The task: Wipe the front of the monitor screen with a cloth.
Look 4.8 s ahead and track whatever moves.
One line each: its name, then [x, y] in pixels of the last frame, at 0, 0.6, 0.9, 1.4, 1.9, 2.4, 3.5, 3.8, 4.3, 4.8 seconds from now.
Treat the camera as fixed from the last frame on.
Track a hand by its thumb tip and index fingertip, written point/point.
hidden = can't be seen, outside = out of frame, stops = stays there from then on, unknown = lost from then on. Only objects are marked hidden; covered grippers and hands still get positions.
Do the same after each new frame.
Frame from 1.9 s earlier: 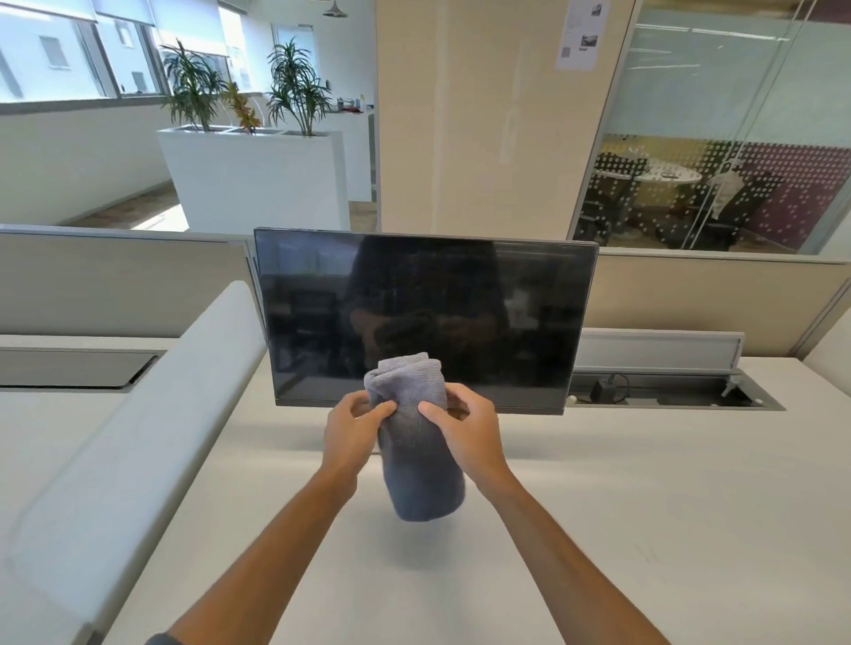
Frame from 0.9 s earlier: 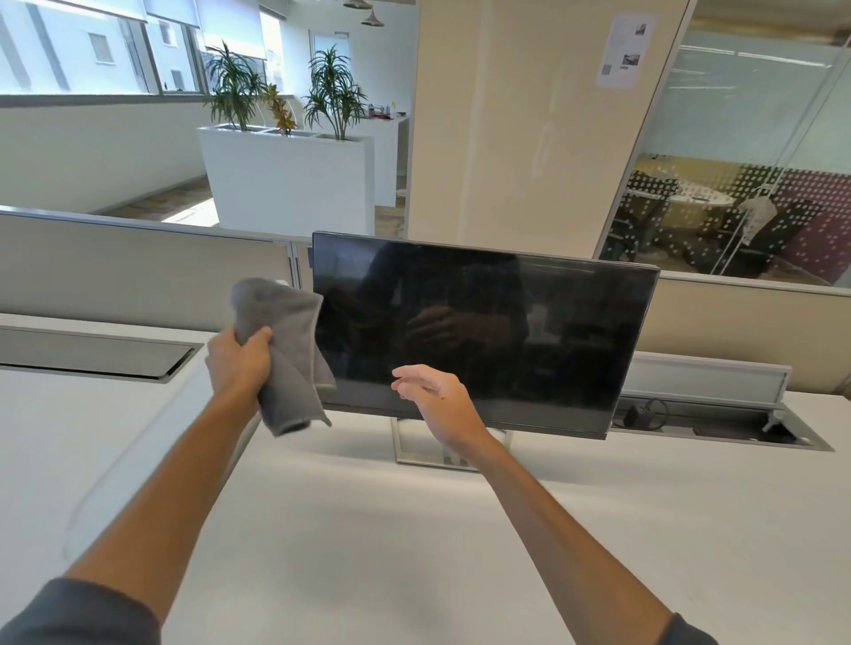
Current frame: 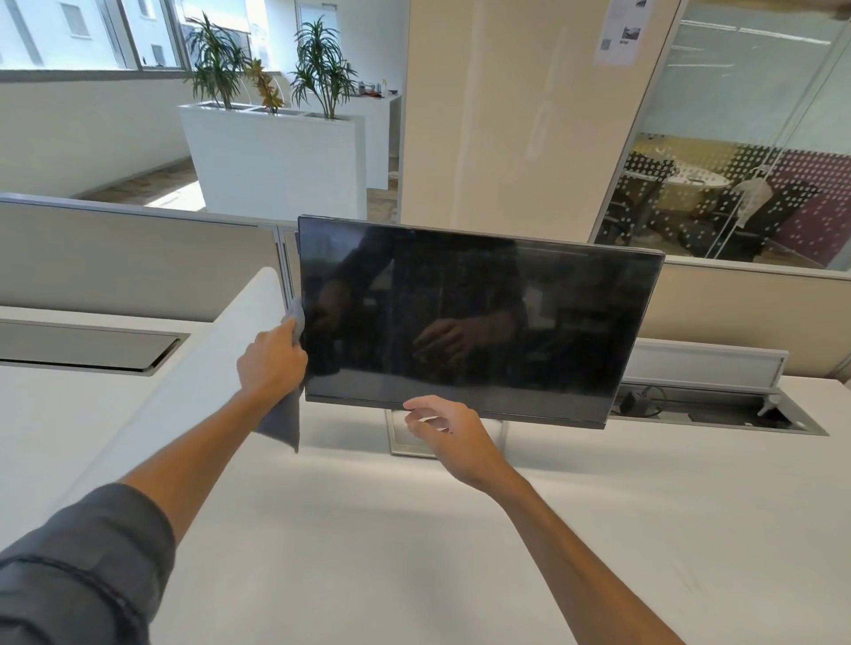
grey cloth: [285, 399] [297, 445] [315, 472] [422, 517] [439, 496] [459, 498] [541, 516] [542, 488] [441, 499] [440, 488]
left hand: [293, 341]/[293, 339] [302, 391]/[298, 385] [298, 433]/[300, 433] [407, 473]/[411, 475] [412, 466]/[429, 471] [384, 485]/[371, 458] [379, 491]/[370, 459] stops
right hand: [414, 417]/[403, 408] [421, 432]/[410, 422] [415, 444]/[410, 431] [418, 465]/[426, 465] [411, 495]/[437, 430] [428, 456]/[431, 421] [505, 488]/[507, 448] [505, 460]/[506, 426] [423, 454]/[418, 427] [409, 475]/[403, 442]

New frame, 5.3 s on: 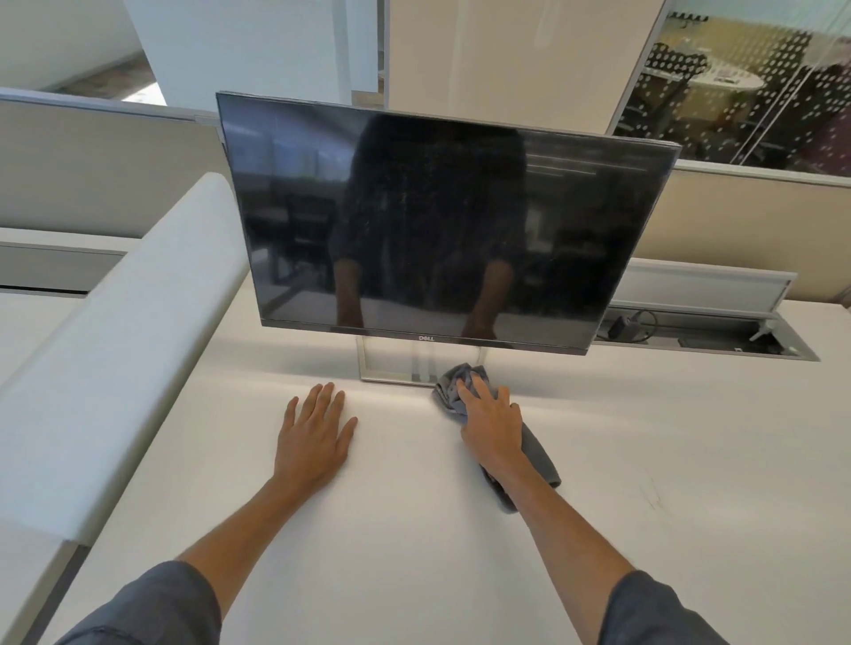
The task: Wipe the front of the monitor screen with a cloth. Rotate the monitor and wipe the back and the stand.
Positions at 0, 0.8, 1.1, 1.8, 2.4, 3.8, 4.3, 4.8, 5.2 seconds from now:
grey cloth: [499, 436] [642, 483] [643, 496] [652, 486] stops
black Dell monitor: [437, 231] [437, 231] [437, 231] [436, 242] [447, 252] [490, 380] [416, 397] [401, 417] [392, 389]
left hand: [348, 421]/[334, 406] [514, 465]/[484, 422] [544, 444]/[510, 408] [636, 169]/[616, 114] [640, 175]/[616, 141] [660, 294]/[642, 294] [501, 376]/[516, 368] [555, 454]/[537, 498] [612, 532]/[580, 505]
right hand: [463, 414]/[460, 377] [589, 460]/[618, 420] [606, 422]/[624, 388] [618, 250]/[627, 227] [618, 285]/[647, 247] [621, 539]/[608, 508] outside outside/[438, 643] [588, 539]/[582, 511]

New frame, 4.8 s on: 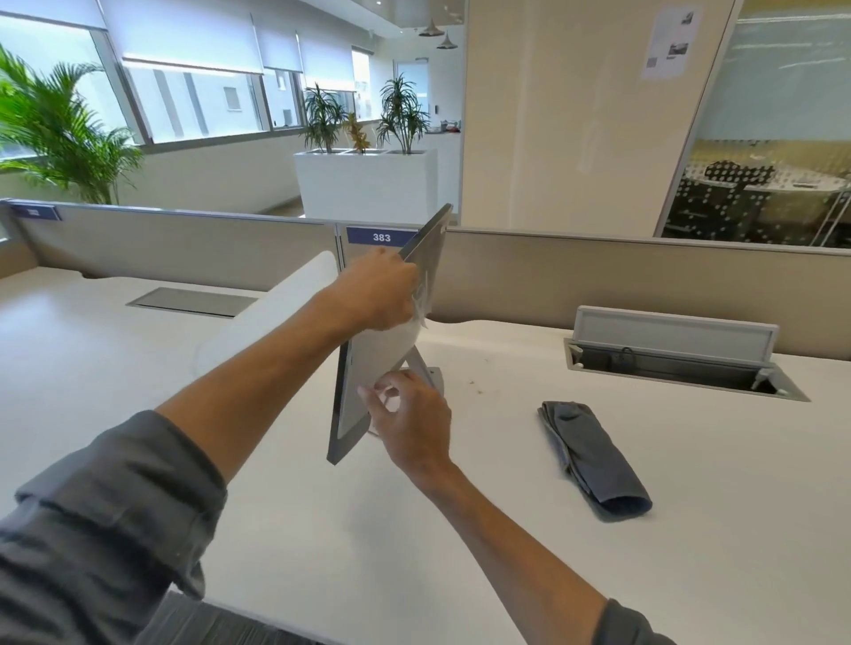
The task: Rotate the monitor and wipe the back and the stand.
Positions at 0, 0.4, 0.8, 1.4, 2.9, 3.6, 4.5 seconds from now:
grey cloth: [594, 457] [594, 457] [582, 461] [524, 429] [363, 397] [351, 446] [407, 295]
left hand: [411, 292]/[402, 303] [500, 411]/[490, 404] [514, 490]/[505, 460] [502, 372]/[497, 339] [419, 258]/[413, 264] [422, 263]/[423, 259] [413, 237]/[416, 250]
right hand: [364, 387]/[377, 393] [500, 434]/[503, 424] [563, 438]/[579, 407] [524, 391]/[533, 365] [387, 360]/[401, 346] [380, 408]/[390, 383] [417, 261]/[429, 252]

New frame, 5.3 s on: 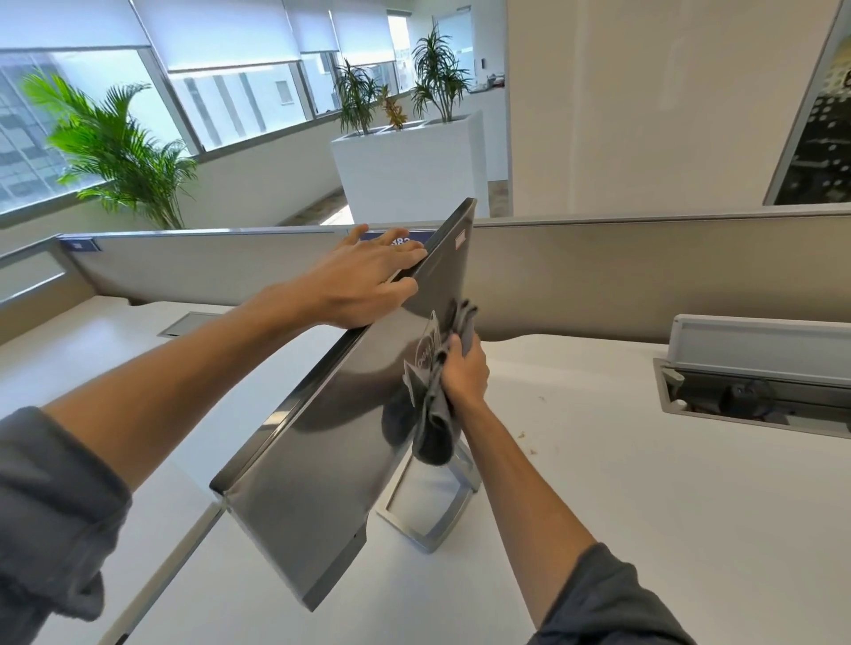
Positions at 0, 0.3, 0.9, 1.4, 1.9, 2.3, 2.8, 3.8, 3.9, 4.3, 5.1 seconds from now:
grey cloth: [440, 388] [461, 303] [470, 282] [455, 357] [460, 320] [468, 390] [470, 406] [431, 428] [440, 453] [410, 475] [426, 473]
black Dell monitor: [366, 392] [361, 396] [357, 394] [351, 393] [351, 393] [346, 398] [345, 394] [367, 389] stops
left hand: [412, 278]/[427, 252] [438, 275]/[439, 241] [437, 268]/[445, 232] [435, 267]/[445, 230] [450, 314]/[447, 288] [456, 331]/[452, 291] [451, 332]/[452, 296] [403, 463]/[377, 415] [405, 470]/[380, 416] [399, 539]/[393, 469] [378, 626]/[383, 524]
right hand: [455, 341]/[457, 337] [475, 256]/[491, 240] [486, 237]/[492, 230] [461, 321]/[468, 316] [470, 277]/[475, 267] [475, 350]/[479, 340] [469, 359]/[470, 351] [446, 390]/[445, 377] [453, 403]/[450, 389] [427, 420]/[437, 402] [431, 406]/[434, 380]

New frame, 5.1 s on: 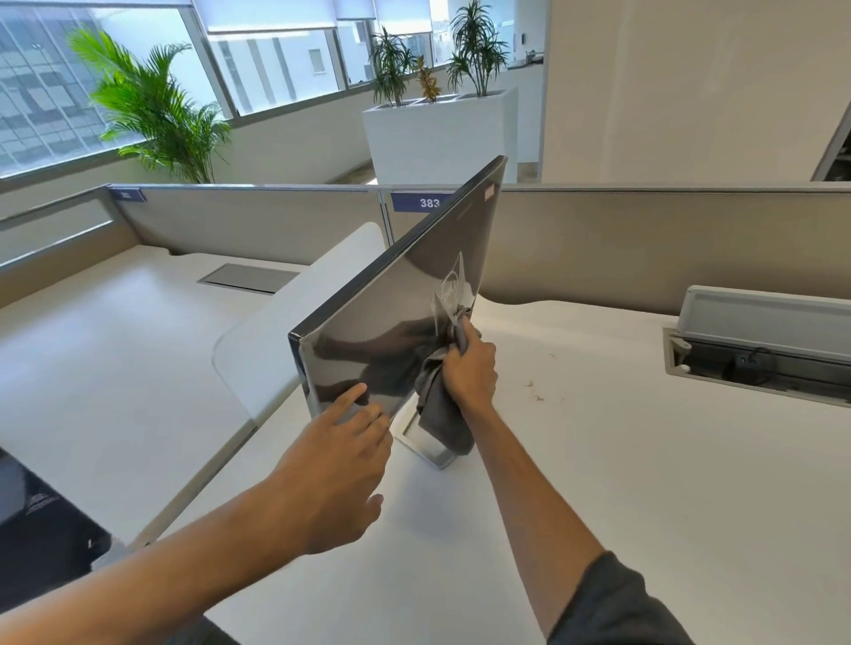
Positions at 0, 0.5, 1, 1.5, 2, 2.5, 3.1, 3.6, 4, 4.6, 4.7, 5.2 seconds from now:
grey cloth: [443, 396] [446, 413] [418, 444] [375, 485] [338, 512] [402, 488] [404, 488] [407, 484] [417, 422] [413, 446] [419, 473] [462, 425]
left hand: [400, 484]/[407, 414] [393, 530]/[397, 455] [388, 562]/[389, 494] [369, 592]/[364, 545] [346, 589]/[347, 584] [349, 561]/[363, 508] [376, 532]/[379, 476] [386, 531]/[396, 467] [384, 517]/[399, 444] [386, 520]/[404, 441] [388, 517]/[406, 442] [423, 525]/[429, 463]
right hand: [451, 338]/[455, 318] [452, 357]/[462, 335] [429, 390]/[439, 375] [391, 444]/[407, 417] [364, 479]/[389, 444] [409, 440]/[414, 419] [403, 439]/[397, 428] [400, 430]/[397, 417] [426, 384]/[428, 376] [412, 402]/[415, 385] [418, 425]/[417, 405] [459, 389]/[468, 370]

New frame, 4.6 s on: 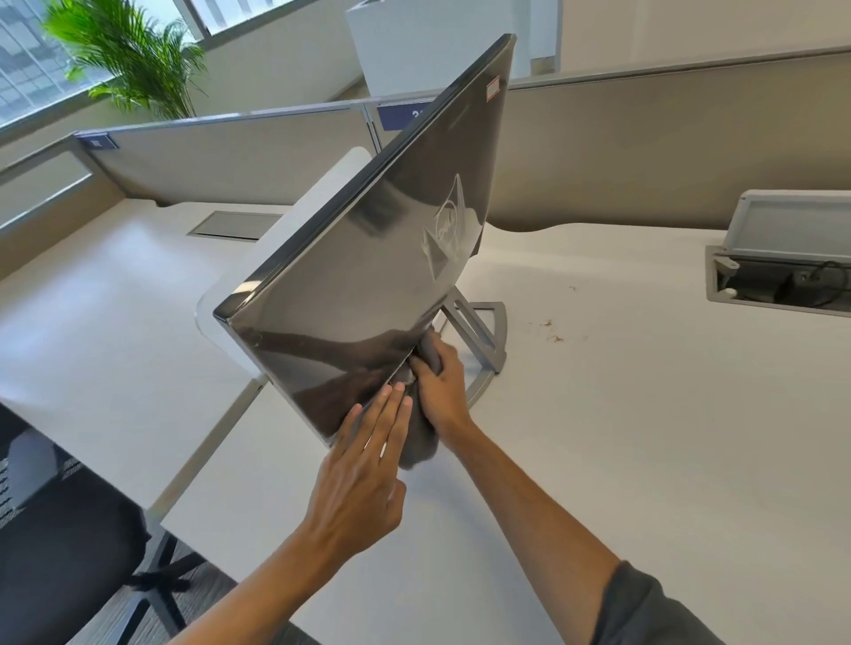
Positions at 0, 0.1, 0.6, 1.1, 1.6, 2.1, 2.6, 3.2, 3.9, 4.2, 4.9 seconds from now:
grey cloth: [419, 402] [427, 430] [471, 376] [508, 375] [504, 321] [488, 286] [475, 279] [474, 289] [487, 307] [502, 313] [492, 388]
left hand: [393, 484]/[404, 402] [395, 481]/[407, 403] [433, 484]/[436, 419] [472, 427]/[466, 375] [479, 401]/[470, 349] [486, 400]/[476, 350] [480, 406]/[471, 356] [473, 410]/[464, 363] [479, 418]/[467, 370] [485, 420]/[471, 370] [461, 440]/[440, 399]
right hand: [413, 356]/[417, 336] [422, 380]/[420, 358] [466, 337]/[475, 314] [502, 330]/[500, 306] [476, 293]/[460, 293] [495, 246]/[484, 235] [477, 261]/[479, 246] [472, 266]/[472, 255] [467, 280]/[454, 272] [469, 283]/[463, 289] [489, 333]/[499, 313]

